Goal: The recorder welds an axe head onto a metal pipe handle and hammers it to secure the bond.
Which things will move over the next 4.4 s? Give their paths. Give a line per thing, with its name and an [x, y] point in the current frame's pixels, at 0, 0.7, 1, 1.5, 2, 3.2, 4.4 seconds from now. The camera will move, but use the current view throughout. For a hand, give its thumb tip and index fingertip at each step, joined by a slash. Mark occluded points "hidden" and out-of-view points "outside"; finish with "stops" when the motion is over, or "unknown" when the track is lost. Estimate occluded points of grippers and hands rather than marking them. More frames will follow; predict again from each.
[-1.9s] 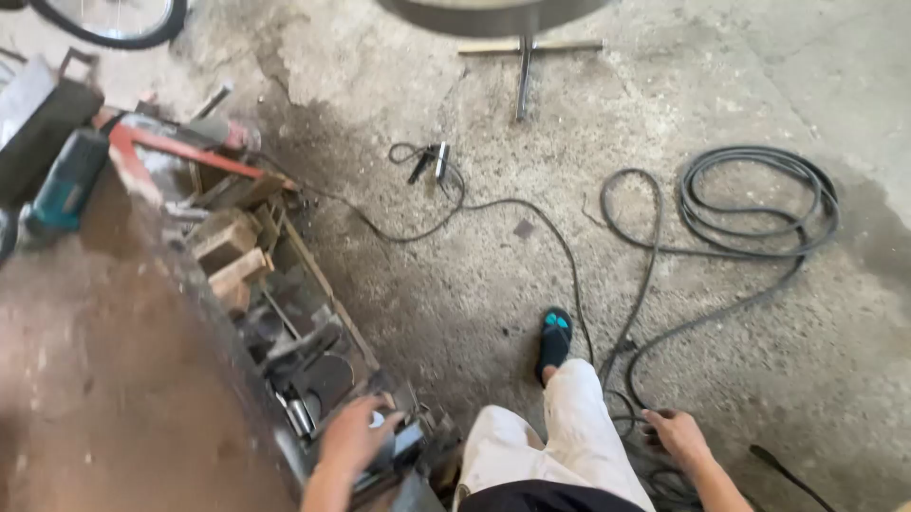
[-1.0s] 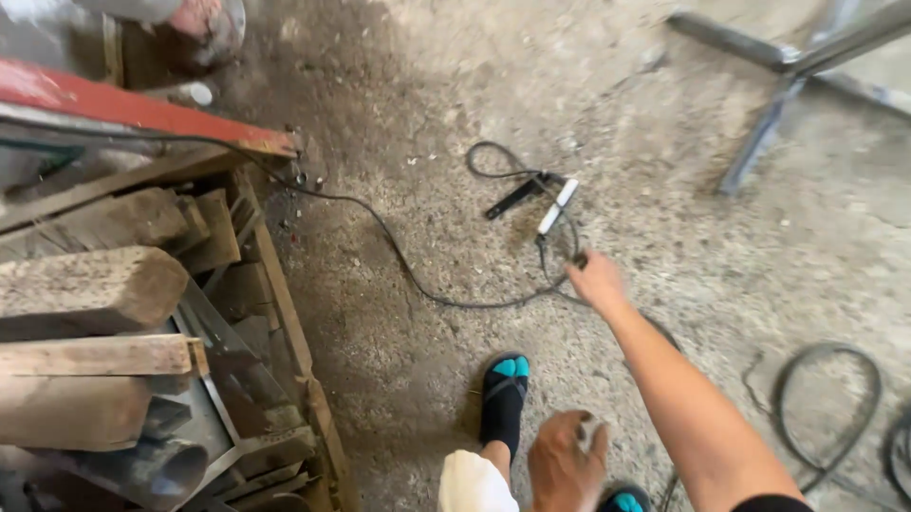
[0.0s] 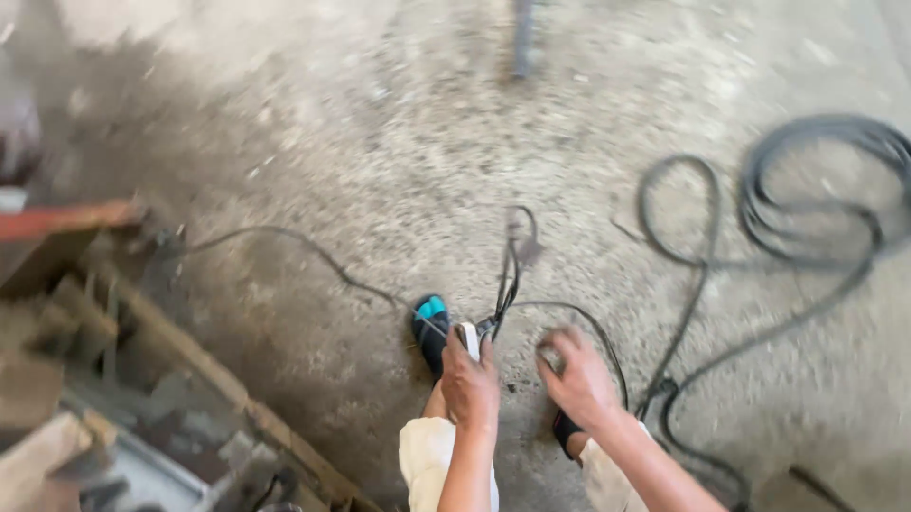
white power strip: [468, 341] [538, 360] [531, 380] [520, 401] outside outside [619, 472]
slim black tool with thin cord: [491, 324] [575, 259] [532, 224] stops
black power plug with cable: hidden [724, 402] [718, 412] [706, 428] outside outside hidden
left hand: [489, 340]/[464, 331] [597, 375]/[573, 358] [593, 385]/[561, 379] [586, 367]/[569, 380] outside outside outside
right hand: [539, 362]/[542, 342] [633, 293]/[635, 292] [655, 369]/[670, 379] [658, 425]/[656, 432] outside outside outside

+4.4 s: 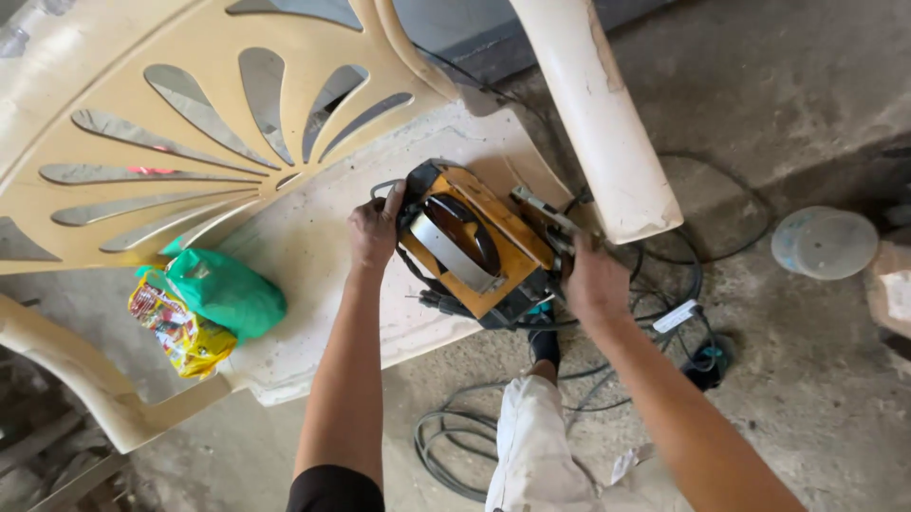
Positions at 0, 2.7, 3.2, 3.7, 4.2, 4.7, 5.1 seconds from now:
orange welding machine: [470, 242] [559, 268] stops
silver ground clamp: [548, 220] outside outside outside outside outside outside
black electrode holder: [444, 302] hidden [681, 402] outside outside outside outside
right hand: [572, 269]/[579, 233] outside outside outside outside outside outside

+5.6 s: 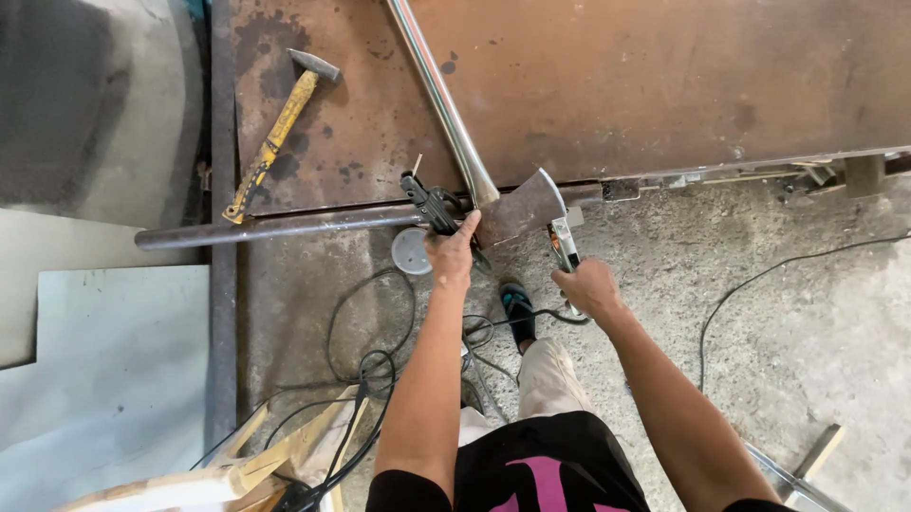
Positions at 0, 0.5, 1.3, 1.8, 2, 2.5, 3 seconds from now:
silver ground clamp: [564, 253] [553, 248] [565, 226] [607, 172] [612, 172] [633, 200] [633, 200]
black electrode holder: [431, 206] [432, 201] [438, 135] [481, 116] [475, 139] [520, 267] [633, 367]
axe with metal pipe handle: [484, 191] [484, 190] [496, 184] [534, 146] [539, 142] [552, 145] [552, 145]
left hand: [476, 214]/[460, 211] [476, 215]/[455, 215] [471, 163]/[445, 163] [510, 148]/[489, 156] [500, 172]/[484, 186] [517, 299]/[498, 288] [591, 175]/[594, 146]
right hand: [556, 276]/[569, 291] [538, 264]/[554, 272] [558, 255]/[572, 254] [603, 208]/[614, 206] [604, 204]/[628, 187] [489, 309]/[508, 292] [592, 384]/[590, 384]

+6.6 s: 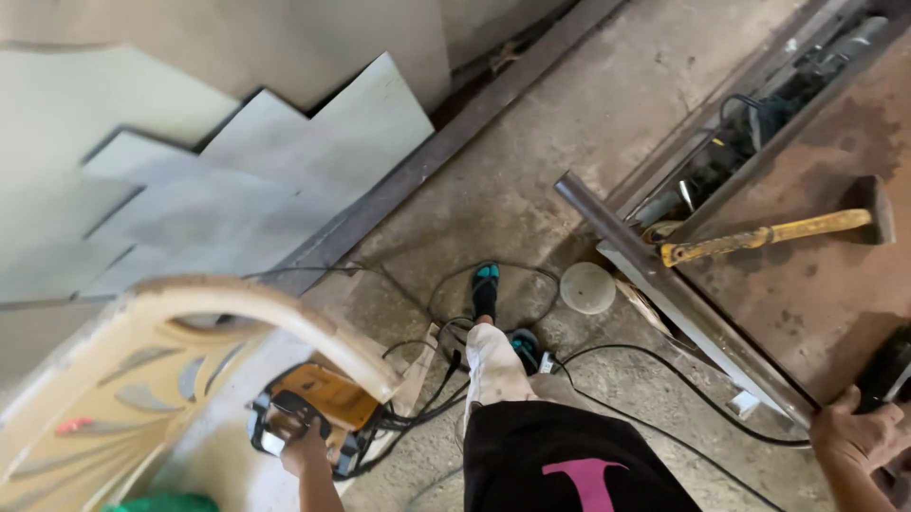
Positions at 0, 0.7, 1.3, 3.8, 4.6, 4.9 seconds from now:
orange welding machine: [313, 415] hidden hidden [442, 490] stops
black electrode holder: [885, 370] [893, 372] [893, 372] [893, 372] [798, 491] [791, 487]
thin pink stick: hidden [672, 252] [793, 298] hidden hidden hidden
left hand: [317, 414]/[310, 432] [651, 317]/[663, 315] [715, 311]/[719, 316] unknown
right hand: [856, 405]/[893, 418] [848, 381]/[814, 357] [791, 394]/[768, 396] outside [801, 485]/[791, 481] [810, 508]/[803, 490]

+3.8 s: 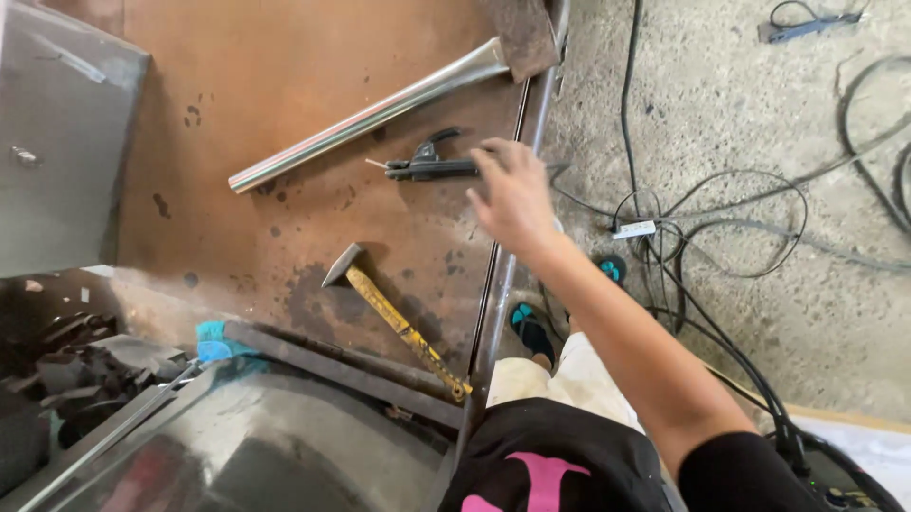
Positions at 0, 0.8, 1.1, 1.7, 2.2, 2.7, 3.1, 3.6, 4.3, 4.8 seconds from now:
black electrode holder: [434, 166] [591, 160] [591, 162] [582, 116] [582, 118] [579, 115] [569, 125] [566, 124] [567, 122] [557, 124]
right hand: [476, 192]/[483, 153] [581, 196]/[584, 185] [599, 166]/[586, 163] [597, 127]/[581, 144] [595, 133]/[579, 145] [594, 132]/[578, 148] [592, 147]/[573, 155] [591, 144]/[571, 151] [594, 138]/[574, 151] [586, 142]/[570, 157]

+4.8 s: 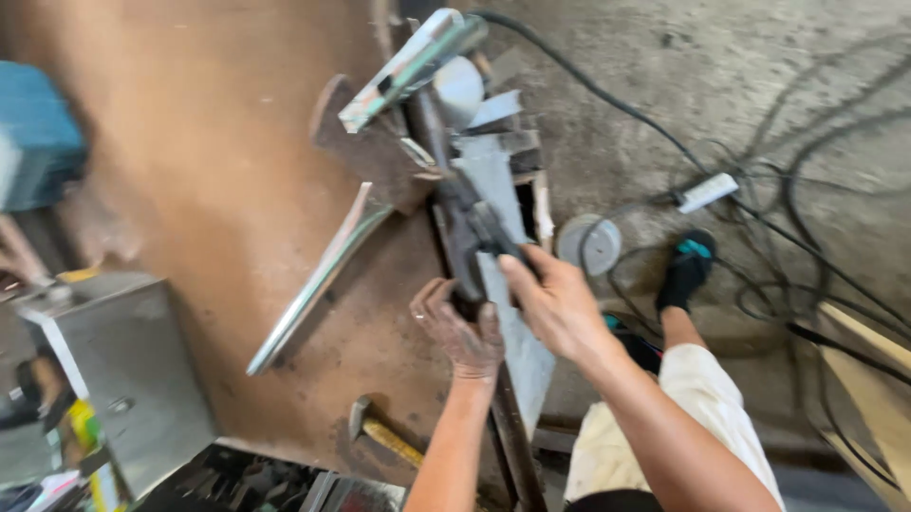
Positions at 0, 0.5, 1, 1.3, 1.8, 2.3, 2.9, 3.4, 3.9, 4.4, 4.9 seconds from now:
silver ground clamp: [410, 68] [410, 68] [410, 68] [410, 68] [410, 68] [410, 68] [410, 68] [410, 68] [410, 68] [416, 80] [394, 120]
black electrode holder: [481, 228] [510, 216] [509, 208] [504, 210] [479, 240] [483, 227] [481, 228] [512, 227] [762, 325] [843, 380] [850, 359]
left hand: [494, 304]/[455, 281] [492, 300]/[456, 282] [493, 290]/[458, 280] [494, 287]/[460, 280] [496, 290]/[457, 283] [496, 294]/[458, 285] [496, 293]/[458, 284] [493, 287]/[459, 281] [505, 169]/[516, 164] [444, 24]/[467, 14] [439, 96]/[462, 106]
right hand: [508, 261]/[504, 273] [534, 253]/[528, 270] [532, 239]/[534, 269] [530, 240]/[528, 265] [509, 266]/[518, 290] [514, 260]/[520, 278] [511, 261]/[517, 276] [534, 265]/[535, 282] [759, 356]/[736, 373] [837, 417]/[815, 412] [849, 391]/[824, 394]

